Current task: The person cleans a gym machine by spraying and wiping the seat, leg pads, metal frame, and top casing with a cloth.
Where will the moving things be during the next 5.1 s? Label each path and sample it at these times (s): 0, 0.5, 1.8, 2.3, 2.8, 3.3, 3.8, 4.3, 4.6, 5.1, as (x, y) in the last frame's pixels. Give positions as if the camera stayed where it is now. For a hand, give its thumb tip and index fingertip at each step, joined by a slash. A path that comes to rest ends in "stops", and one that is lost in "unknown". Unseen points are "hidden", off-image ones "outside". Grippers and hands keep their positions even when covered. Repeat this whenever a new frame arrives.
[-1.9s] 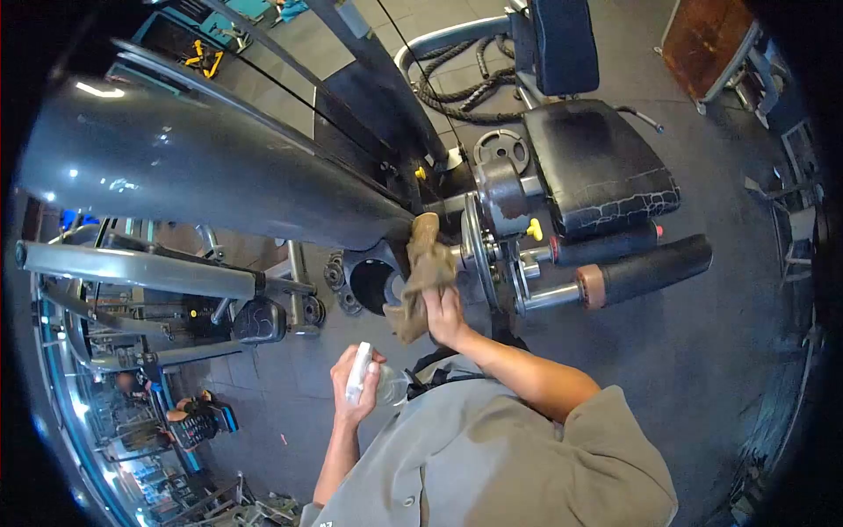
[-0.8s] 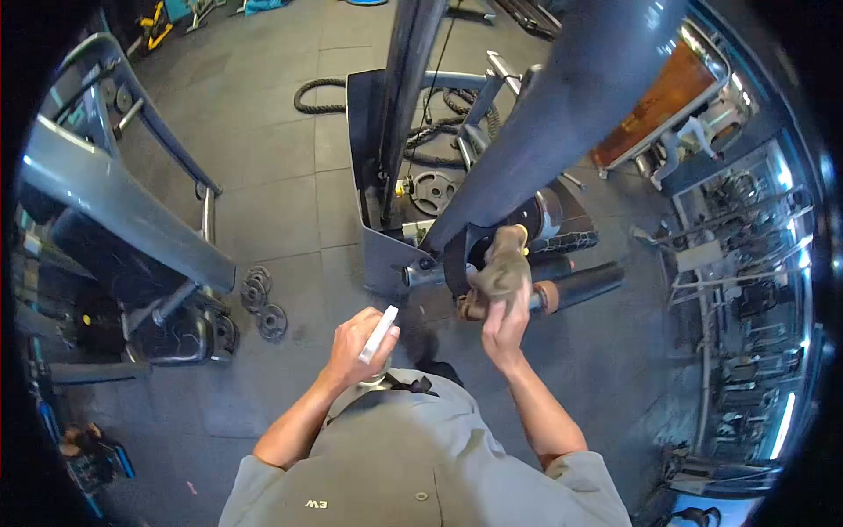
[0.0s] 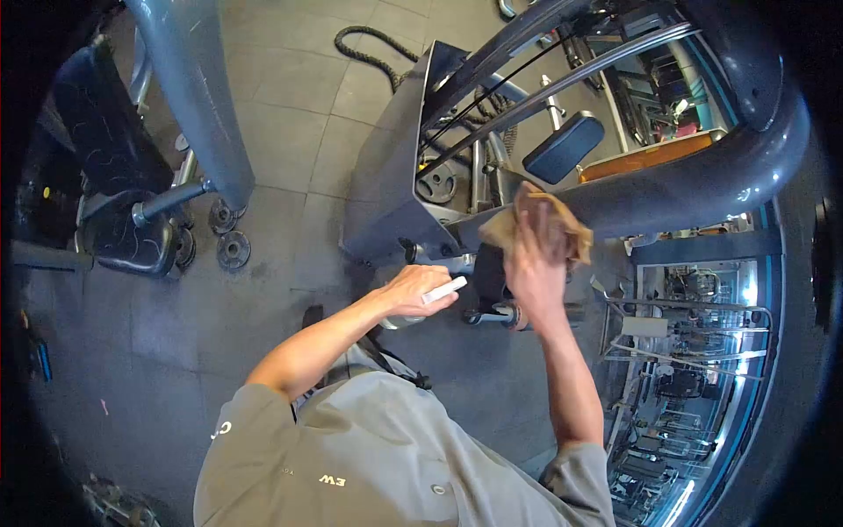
clear spray bottle with white trigger: (421, 306) (313, 329) (429, 337) (439, 365) (448, 365) (538, 376) (704, 300) (669, 309) (580, 372) (545, 393)
brown cleaning cloth: (537, 228) (505, 271) (556, 195) (732, 217) hidden (631, 224) (673, 186) (708, 192) (632, 221) (604, 228)
left hand: (451, 298)/(441, 292) (333, 307)/(324, 307) (437, 304)/(423, 306) (436, 336)/(425, 337) (445, 337)/(432, 337) (552, 358)/(526, 349) (730, 263)/(713, 260) (682, 281)/(667, 284) (586, 350)/(567, 351) (543, 376)/(527, 376)
right hand: (510, 257)/(522, 227) (470, 307)/(472, 287) (569, 211)/(540, 197) (723, 253)/(733, 213) unknown

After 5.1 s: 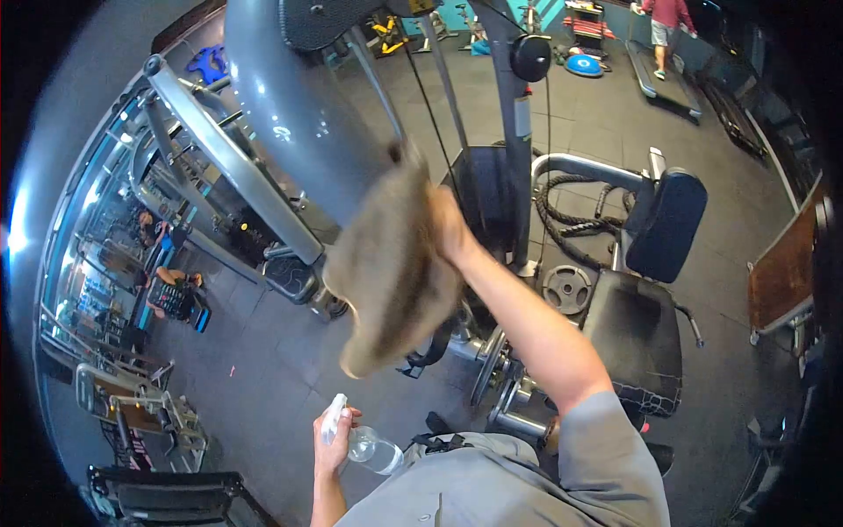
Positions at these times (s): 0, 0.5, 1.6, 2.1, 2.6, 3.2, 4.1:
clear spray bottle with white trigger: (364, 444) (380, 436) (372, 435) (374, 440) (368, 432) (359, 430) (219, 119)
brown cleaning cloth: (393, 267) (416, 245) (592, 231) (531, 338) (555, 301) (254, 18) outside
left hand: (347, 409)/(357, 414) (369, 403)/(376, 408) (364, 406)/(371, 412) (367, 412)/(374, 416) (364, 403)/(370, 408) (345, 402)/(351, 399) outside
right hand: (412, 191)/(391, 189) (416, 187)/(407, 199) (620, 224)/(600, 209) (539, 313)/(550, 294) (575, 301)/(578, 286) (214, 77)/(231, 5) outside

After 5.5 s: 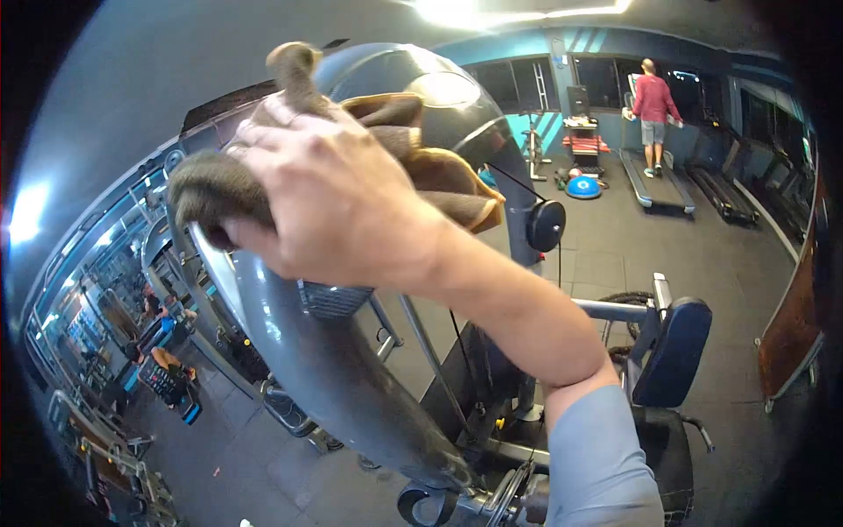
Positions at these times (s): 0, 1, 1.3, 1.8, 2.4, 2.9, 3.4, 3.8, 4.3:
clear spray bottle with white trigger: (246, 523) outside (297, 522) (271, 481) (302, 388) (318, 315) (370, 283) (388, 270) (411, 249)
brown cleaning cloth: (349, 158) (428, 454) (436, 333) (424, 471) (401, 459) (347, 480) (430, 406) (397, 403) (395, 346)
left hand: outside/(254, 525) outside (295, 508)/(303, 511) (278, 476)/(282, 479) (305, 390)/(314, 392) (307, 306)/(331, 327) (372, 275)/(382, 285) (388, 257)/(394, 268) (413, 244)/(418, 251)
right hand: (228, 213)/(256, 149) (426, 477)/(397, 459) (367, 268)/(361, 175) (421, 479)/(424, 470) (412, 452)/(410, 457) (388, 457)/(399, 455) (410, 410)/(415, 419) (419, 346)/(419, 352) (372, 287)/(353, 293)

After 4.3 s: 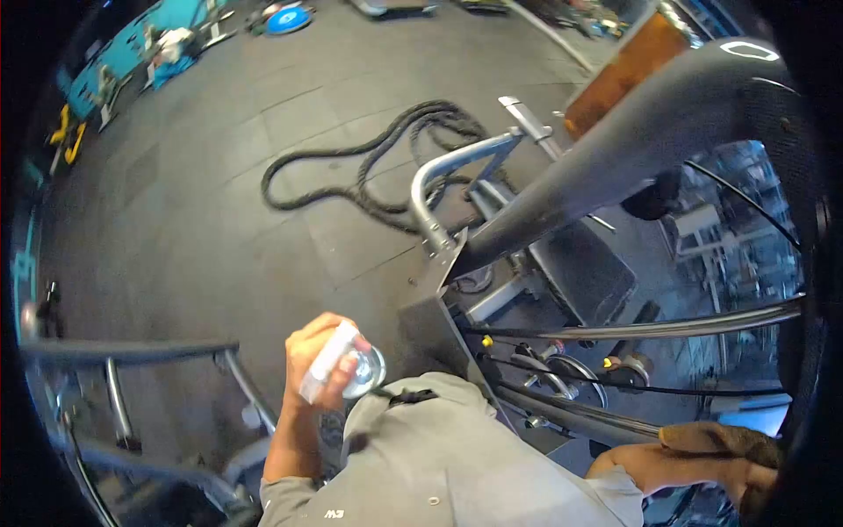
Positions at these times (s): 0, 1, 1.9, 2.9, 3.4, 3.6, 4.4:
clear spray bottle with white trigger: (350, 368) (810, 229) (388, 152) (427, 198) (449, 224) (435, 223) (369, 147)

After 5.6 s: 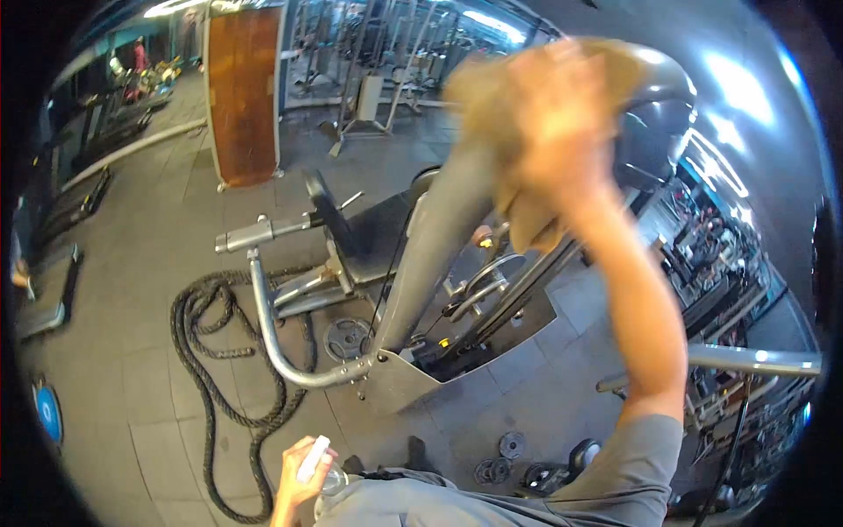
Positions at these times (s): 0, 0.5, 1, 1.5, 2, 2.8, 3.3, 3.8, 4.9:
clear spray bottle with white trigger: (325, 474) (318, 460) (324, 470) (382, 424) (467, 318) (393, 340) (343, 313) (288, 348) (232, 346)
brown cleaning cloth: (533, 125) (458, 190) (575, 132) (439, 282) (478, 262) (432, 302) (478, 266) (401, 281) (404, 307)
left hand: (331, 460)/(331, 457) (325, 446)/(324, 445) (328, 454)/(328, 452) (385, 405)/(384, 403) (478, 280)/(461, 295) (402, 314)/(394, 318) (367, 303)/(369, 302) (303, 347)/(303, 349) (243, 339)/(245, 343)
right hand: (521, 124)/(521, 87) (431, 216)/(426, 179) (570, 84)/(595, 45) (432, 266)/(439, 242) (496, 226)/(466, 222) (415, 309)/(417, 292) (470, 251)/(492, 225) (387, 296)/(398, 267) (397, 327)/(394, 304)

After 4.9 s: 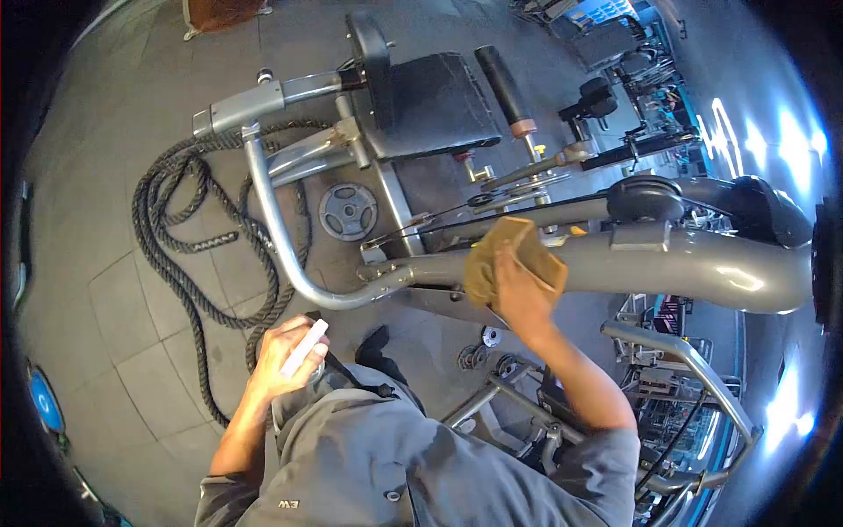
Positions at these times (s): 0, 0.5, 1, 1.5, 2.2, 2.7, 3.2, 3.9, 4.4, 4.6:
clear spray bottle with white trigger: (306, 360) (344, 350) (360, 369) (349, 380) (438, 377) (444, 398) (458, 379) (509, 392) (477, 407) (477, 402)
brown cleaning cloth: (515, 263) (706, 284) (670, 254) (645, 254) (783, 307) (793, 240) (793, 296) (761, 289) (717, 270) (668, 259)
left hand: (325, 349)/(320, 345) (362, 340)/(357, 334) (380, 357)/(373, 351) (368, 362)/(360, 356) (460, 358)/(441, 346) (458, 377)/(445, 357) (468, 358)/(461, 333) (528, 374)/(501, 363) (489, 387)/(467, 383) (489, 383)/(468, 379)
right hand: (502, 286)/(501, 256) (687, 283)/(723, 260) (636, 231)/(677, 213) (611, 253)/(650, 227) (787, 302)/(803, 290) (813, 254)/(816, 263) (799, 289)/(814, 300) (782, 284)/(784, 284) (736, 265)/(735, 255) (661, 254)/(680, 263)

